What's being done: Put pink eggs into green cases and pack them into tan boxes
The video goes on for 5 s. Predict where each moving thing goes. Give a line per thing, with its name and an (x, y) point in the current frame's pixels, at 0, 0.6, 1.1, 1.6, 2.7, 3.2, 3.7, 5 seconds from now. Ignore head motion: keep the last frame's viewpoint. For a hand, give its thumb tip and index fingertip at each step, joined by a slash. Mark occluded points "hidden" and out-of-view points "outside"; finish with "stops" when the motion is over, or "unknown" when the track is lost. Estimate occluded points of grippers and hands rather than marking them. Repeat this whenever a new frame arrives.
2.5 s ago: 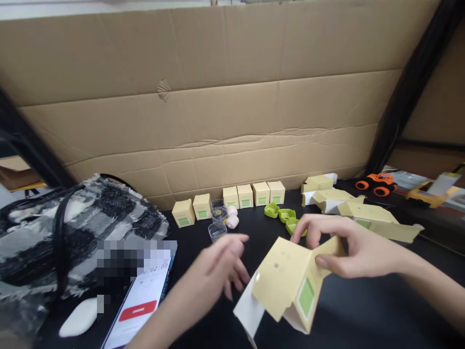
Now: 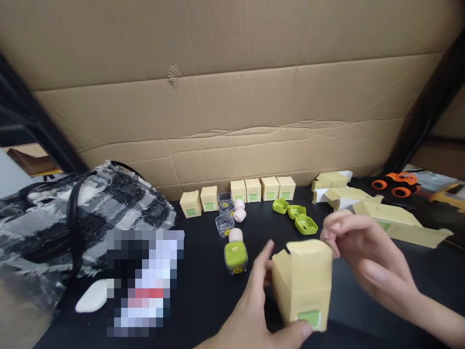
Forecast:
tan cardboard box: (304, 289) (301, 302) (299, 292) (295, 293) (287, 289) (292, 290) (283, 279) (293, 282)
assembled green egg case: (235, 257) (235, 257) (235, 257) (235, 257) (285, 265) (290, 280) hidden hidden
left hand: (307, 330)/(280, 250) (305, 345)/(284, 280) (303, 347)/(275, 289) (297, 317)/(266, 283) (287, 299)/(263, 277) (295, 310)/(266, 278) (294, 309)/(276, 247) (274, 274)/(278, 265)

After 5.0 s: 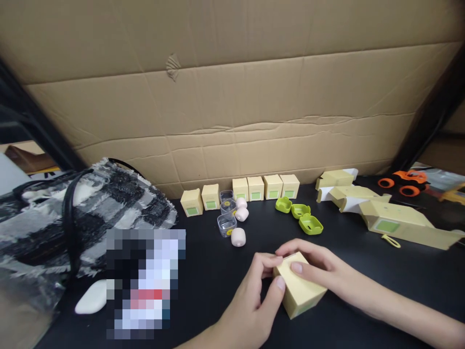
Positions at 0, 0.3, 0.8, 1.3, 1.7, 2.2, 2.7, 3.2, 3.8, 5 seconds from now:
tan cardboard box: (299, 285) (299, 288) (221, 202) (199, 218) stops
green case lid: (311, 225) (311, 225) (311, 225) (311, 225) (311, 227) (296, 290) (294, 279) (293, 270) (296, 289) (298, 293)
yellow loop strap: (391, 241) (391, 241) (391, 241) (391, 241) hidden hidden hidden (335, 284) (300, 283) (293, 288)
left hand: (280, 278)/(284, 268) (283, 283)/(282, 270) (280, 297)/(282, 282) (279, 308)/(293, 296) (283, 302)/(294, 286) (286, 308)/(298, 304) (288, 291)/(291, 298) (277, 259)/(282, 271) (284, 304)/(282, 259) (286, 310)/(287, 262)
right hand: (291, 263)/(279, 258) (315, 327)/(282, 268) (228, 214)/(227, 188) (226, 212)/(225, 206) (314, 237)/(314, 243) (347, 228)/(357, 241) unknown

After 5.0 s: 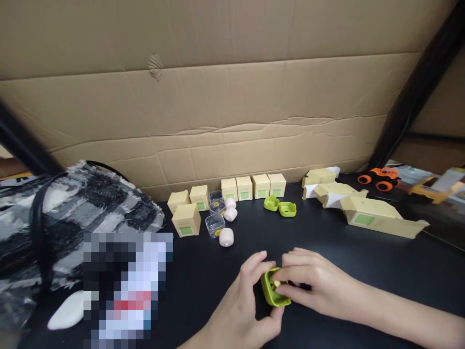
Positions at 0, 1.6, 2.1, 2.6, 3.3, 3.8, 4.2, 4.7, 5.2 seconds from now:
green case lid: (275, 288) (270, 273) (263, 270) (258, 274) (263, 266) (254, 271) (256, 277) (255, 287) (257, 289)
yellow loop strap: (276, 284) (270, 272) (261, 275) (255, 275) (255, 267) hidden hidden hidden hidden
pink egg: (227, 237) (227, 237) (227, 237) (227, 237) (261, 222) (268, 270) (266, 275) (271, 287) (271, 288)
left hand: (271, 306)/(270, 259) (278, 300)/(263, 245) (277, 295)/(270, 256) (266, 273)/(263, 253) (262, 263)/(255, 243) (257, 278)/(261, 254) (255, 263)/(264, 256) (259, 272)/(274, 267) (256, 273)/(265, 274)
right hand: (276, 287)/(273, 290) (273, 259)/(274, 268) unknown

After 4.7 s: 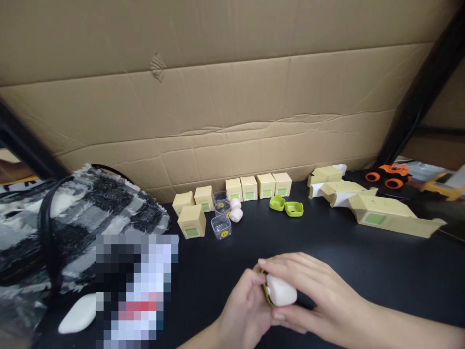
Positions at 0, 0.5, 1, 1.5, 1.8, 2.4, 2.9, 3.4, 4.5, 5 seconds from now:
green case lid: (267, 292) (268, 294) (271, 299) (276, 287) (292, 251) (298, 240) (285, 269) (283, 277) (252, 241) (252, 241)
yellow loop strap: hidden hidden hidden hidden hidden (310, 239) (288, 262) (284, 269) (252, 235) (252, 235)
pink egg: (282, 291) (282, 291) (285, 299) (276, 285) (289, 246) (283, 246) hidden hidden hidden hidden
clear plastic case base: (221, 227) (221, 227) (221, 227) (221, 227) (221, 227) (267, 271) (273, 285) (273, 288) (255, 253) (255, 253)
tan cardboard box: (389, 215) (389, 215) (389, 215) (389, 215) (389, 215) (389, 215) (389, 215) (389, 215) (376, 208) (306, 266)
left hand: (269, 275)/(285, 269) (266, 276)/(275, 277) (273, 283)/(276, 282) (266, 272)/(282, 269) (255, 251)/(255, 243) (276, 283)/(271, 264) (287, 306)/(267, 253) (287, 304)/(270, 258) (259, 268)/(256, 247) (232, 245)/(293, 260)
right hand: (276, 318)/(260, 268) (275, 310)/(262, 280) (283, 305)/(274, 303) (280, 318)/(260, 266) (284, 258)/(276, 242) (288, 256)/(280, 226) (279, 290)/(270, 254) (280, 303)/(270, 269) (363, 204)/(366, 187) (307, 278)/(280, 237)

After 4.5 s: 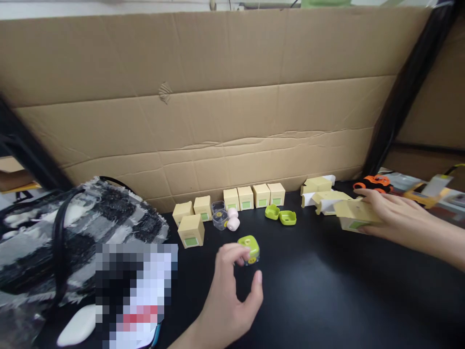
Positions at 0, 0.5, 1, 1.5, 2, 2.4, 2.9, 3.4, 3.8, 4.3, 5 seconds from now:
green case lid: (248, 246) (248, 246) (248, 246) (248, 246) (248, 246) (248, 246) (248, 246) (248, 246) (250, 247) (274, 266) (273, 274)
yellow loop strap: (248, 241) (248, 241) (248, 241) (248, 241) (248, 241) (248, 241) (248, 241) (248, 241) (250, 243) (282, 261) (275, 273)
clear plastic case base: (251, 260) (251, 260) (251, 260) (251, 260) (251, 260) (251, 260) (251, 260) (251, 260) (248, 260) (269, 282) hidden
tan cardboard box: (357, 216) (295, 269) (278, 264) (273, 256) (261, 260) (263, 260) (263, 262) (288, 301) (297, 304) (282, 297) (276, 278)
left hand: (255, 273)/(251, 253) (230, 251)/(285, 264) (252, 265)/(287, 274) (262, 274)/(288, 264) (258, 264)/(277, 266) (259, 268)/(275, 269) (271, 283)/(281, 273) (283, 342)/(277, 266) outside/(272, 283) (279, 302)/(256, 264) (276, 299)/(257, 258)
right hand: (346, 212)/(348, 197) (295, 278)/(272, 243) (299, 236)/(291, 213) (281, 323)/(261, 299) (282, 326)/(269, 321) (283, 296)/(271, 297) (287, 303)/(280, 300) (297, 230)/(298, 226) (252, 263)/(245, 239) (280, 290)/(266, 251) (283, 276)/(276, 256)

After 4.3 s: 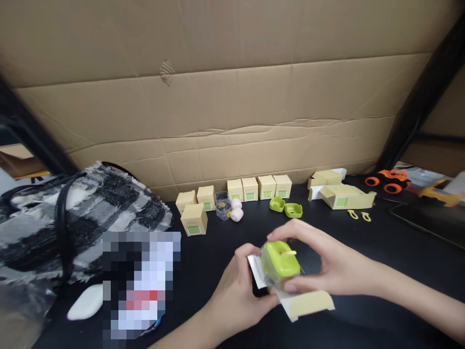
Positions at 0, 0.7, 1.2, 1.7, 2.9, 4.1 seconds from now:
yellow loop strap: (289, 253) (279, 265) hidden hidden hidden hidden
tan cardboard box: (285, 289) (280, 270) (282, 267) (281, 270) (216, 237) (216, 237)
green case lid: (294, 210) (294, 210) (294, 210) (294, 210) (294, 210) (269, 255)
yellow loop strap: (353, 214) (353, 214) (353, 214) (353, 214) hidden (279, 273)
left hand: (281, 293)/(259, 255) (278, 290)/(260, 249) (277, 288)/(262, 249) (276, 289)/(273, 256) (267, 302)/(271, 308) (261, 247)/(275, 255)
right hand: (285, 282)/(270, 242) (288, 268)/(281, 248) (281, 241)/(274, 248) (270, 246)/(270, 248) (332, 204)/(336, 200) (287, 271)/(282, 278)

